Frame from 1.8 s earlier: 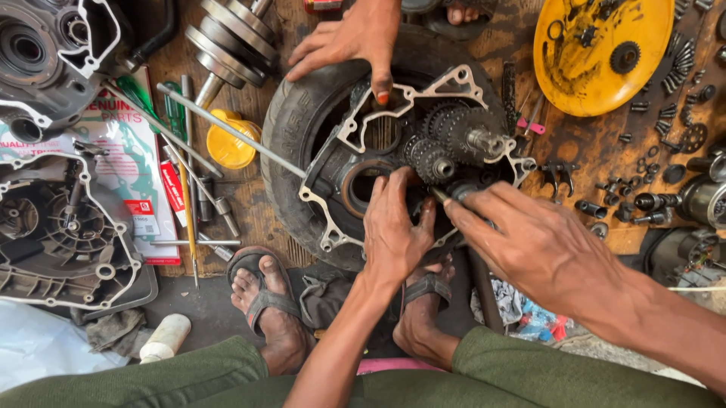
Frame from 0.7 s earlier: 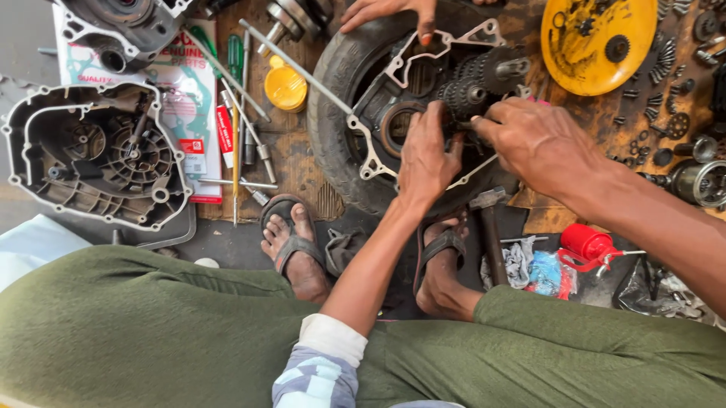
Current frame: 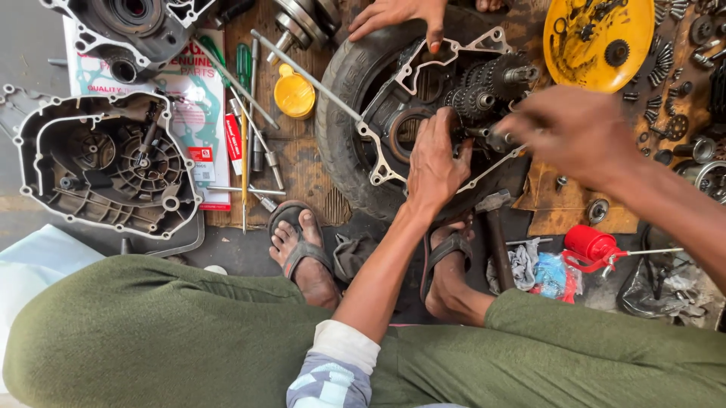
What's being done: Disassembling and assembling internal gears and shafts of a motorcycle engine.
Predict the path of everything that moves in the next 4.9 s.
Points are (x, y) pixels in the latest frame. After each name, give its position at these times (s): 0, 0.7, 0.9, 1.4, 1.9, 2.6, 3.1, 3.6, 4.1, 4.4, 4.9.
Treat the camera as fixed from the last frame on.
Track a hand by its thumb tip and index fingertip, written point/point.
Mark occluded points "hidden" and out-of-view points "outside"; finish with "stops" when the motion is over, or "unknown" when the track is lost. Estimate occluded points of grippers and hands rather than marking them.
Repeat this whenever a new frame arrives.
small sledge hammer: (496, 230) (516, 210) (547, 218) (518, 164) (522, 162) (515, 255) (507, 255) stops
light grey rag: (522, 265) (522, 265) (522, 265) (522, 265) (522, 265) (522, 265) (522, 265) (577, 274) (582, 197) (631, 221) (652, 233)
left hand: (465, 142)/(451, 110) (473, 139)/(465, 113) (474, 138)/(466, 114) (469, 140)/(463, 115) (466, 139)/(459, 110) (490, 129)/(439, 107) (503, 193)/(459, 160) (455, 178)/(508, 189) (555, 193)/(578, 213) (561, 165)/(601, 183) (629, 268)/(624, 265)
right hand: (515, 126)/(523, 122) (509, 221)/(526, 212) (544, 226)/(547, 214) (507, 167)/(505, 177) (515, 171)/(509, 186) (499, 274)/(515, 270) (491, 289)/(506, 276) (590, 282)/(588, 269) (601, 191)/(598, 166) (648, 211)/(634, 197) (666, 224)/(647, 208)

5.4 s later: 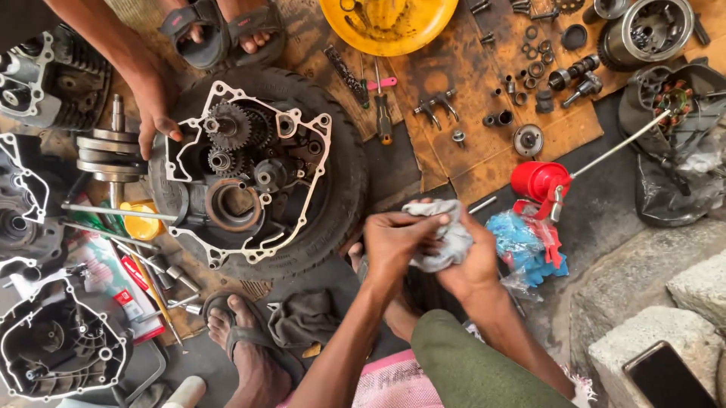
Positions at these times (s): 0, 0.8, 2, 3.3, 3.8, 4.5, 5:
light grey rag: (440, 235) (458, 262) (420, 236) (454, 239) stops
dark cloth: (302, 318) (302, 318) (302, 318) (350, 333) (361, 316) (361, 316) (413, 279)
left hand: (441, 219)/(430, 216) (446, 252)/(439, 160) (418, 206)/(417, 206) (343, 353)/(349, 345) (325, 357)/(306, 333) (348, 347)/(347, 330) (326, 304)/(324, 298)
right hand: (471, 206)/(433, 206) (442, 274)/(456, 255) (455, 214)/(433, 220) (414, 233)/(411, 221) (429, 240)/(426, 235) (411, 254)/(407, 250) (457, 258)/(447, 232)

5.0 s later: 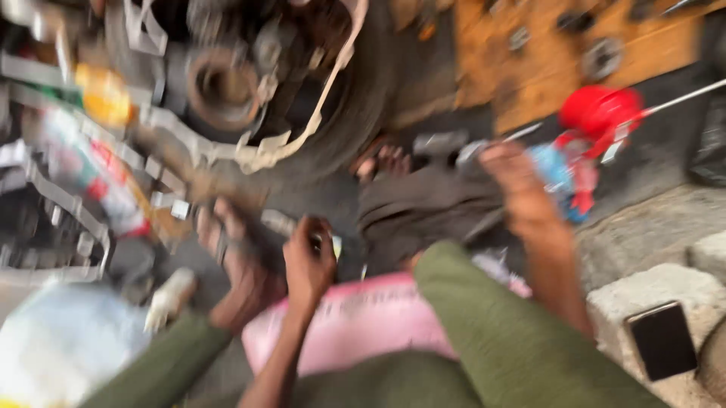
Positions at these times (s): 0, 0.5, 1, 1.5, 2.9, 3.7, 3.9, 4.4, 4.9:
dark cloth: (425, 213) (449, 218) (483, 240) stops
shaft with gear shift forks: outside outside outside outside (458, 152) (453, 172) (473, 186) (461, 183) (462, 181)
piece of brown sandpaper: hidden hidden hidden hidden (518, 171) (529, 194) (532, 199) (526, 211) (521, 204)
left hand: (328, 231)/(326, 224) (333, 271)/(312, 265) (357, 264)/(351, 261) (419, 202)/(411, 192) (456, 166)/(449, 160) (439, 191)/(441, 181) (461, 206)/(454, 192) (452, 198)/(452, 192) (451, 196)/(443, 184)
right hand: (492, 194)/(482, 162) (470, 241)/(484, 218) (432, 243)/(428, 200) (534, 55)/(529, 44) (473, 159)/(489, 146) (459, 187)/(476, 173) (477, 190)/(495, 181) (474, 192)/(491, 185) (473, 192)/(484, 183)

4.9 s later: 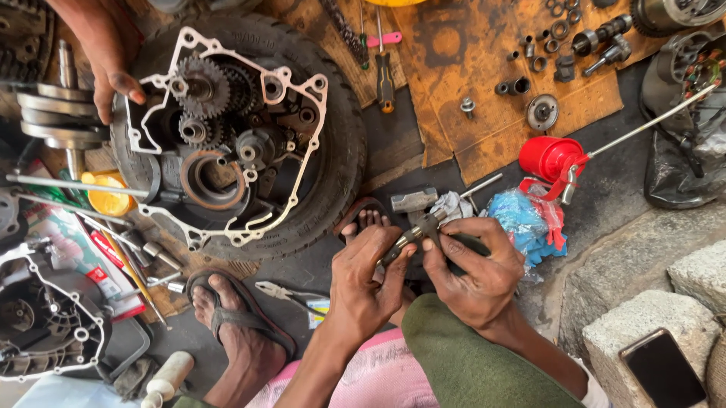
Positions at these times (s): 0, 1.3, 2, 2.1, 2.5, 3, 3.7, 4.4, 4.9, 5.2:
small sledge hammer: (414, 204) (414, 204) (414, 204) (414, 204) (414, 204) (407, 199) (400, 219) (344, 290) stops
shaft with gear shift forks: (413, 235) (407, 235) (396, 227) (403, 220) (334, 214) (307, 231) (315, 219) (301, 204) (369, 284) (371, 296)
piece of brown sandpaper: (471, 246) (611, 173) (643, 157) (620, 149) (480, 147) hidden hidden hidden hidden hidden
left hand: (409, 247)/(400, 237) (379, 228)/(393, 243) (374, 222)/(382, 235) (375, 224)/(386, 237) (332, 289)/(343, 257) (299, 276)/(290, 295) (292, 285)/(283, 257) (293, 262)/(279, 236) (344, 358)/(335, 317) (338, 384)/(334, 343)
right hand: (430, 240)/(437, 231) (659, 131)/(612, 149) (697, 110)/(644, 146) (664, 106)/(617, 136) (471, 150)/(471, 136) (402, 204)/(428, 194) (413, 203)/(427, 181) (444, 225)/(462, 200) (431, 192)/(435, 182) (385, 346)/(359, 307)

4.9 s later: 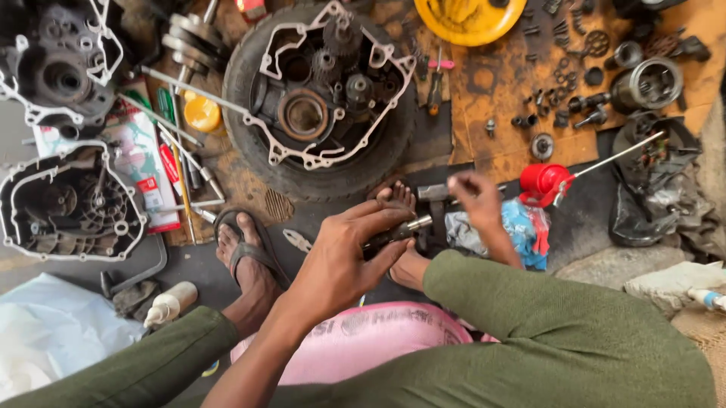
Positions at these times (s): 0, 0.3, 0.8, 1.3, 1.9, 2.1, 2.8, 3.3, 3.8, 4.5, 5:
shaft with gear shift forks: (399, 232) (401, 235) (400, 246) (409, 255) (308, 225) (310, 227) (310, 247) (298, 251) (301, 254) (289, 256) (294, 267)
piece of brown sandpaper: hidden hidden (463, 176) (463, 176) (482, 186) (481, 186) (372, 210) (355, 238) (368, 237) (351, 247) hidden
left hand: (407, 241)/(406, 208) (406, 250)/(407, 220) (399, 265)/(406, 229) (386, 275)/(399, 236) (307, 214)/(313, 218) (305, 218)/(312, 215) (335, 257)/(328, 232) (322, 258)/(324, 231) (322, 261)/(326, 238) (305, 261)/(315, 243) (317, 281)/(318, 256)
right hand: (450, 186)/(454, 180) (434, 246)/(418, 214) (432, 246)/(439, 235) (433, 264)/(436, 244) (476, 192)/(480, 175) (480, 192)/(488, 176) (386, 218)/(356, 204) (346, 251)/(320, 228) (351, 244)/(339, 229) (346, 258)/(324, 237) (363, 266)/(333, 252)

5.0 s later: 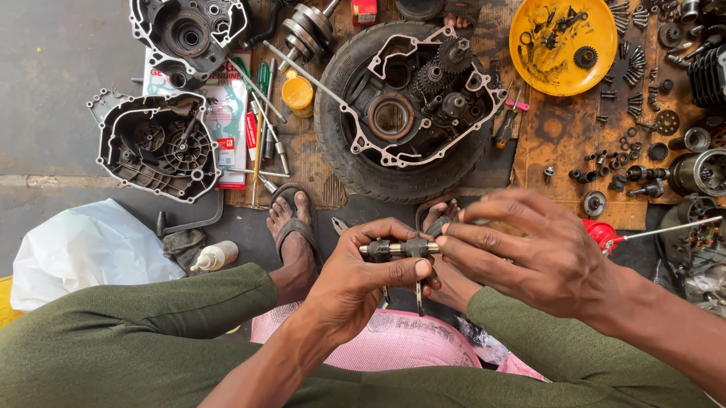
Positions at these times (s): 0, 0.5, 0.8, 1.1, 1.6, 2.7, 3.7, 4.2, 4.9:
shaft with gear shift forks: (399, 248) (402, 262) (402, 259) (405, 272) (407, 269) (402, 238) (401, 239) (401, 232) (414, 226)
piece of brown sandpaper: hidden hidden hidden hidden hidden (470, 241) (476, 237) (488, 234) (461, 241)
left hand: (421, 267)/(421, 246) (428, 281)/(425, 260) (430, 279)/(424, 262) (435, 295)/(433, 269) (435, 294)/(422, 270) (416, 251)/(425, 232) (428, 264)/(417, 237) (419, 247)/(408, 230) (419, 258)/(416, 218)
right hand: (463, 267)/(447, 245) (465, 276)/(455, 262) (456, 275)/(455, 260) (457, 279)/(459, 270) (470, 278)/(470, 259) (443, 247)/(448, 239) (445, 246)/(452, 238) (459, 240)/(462, 219) (461, 235)/(469, 241)

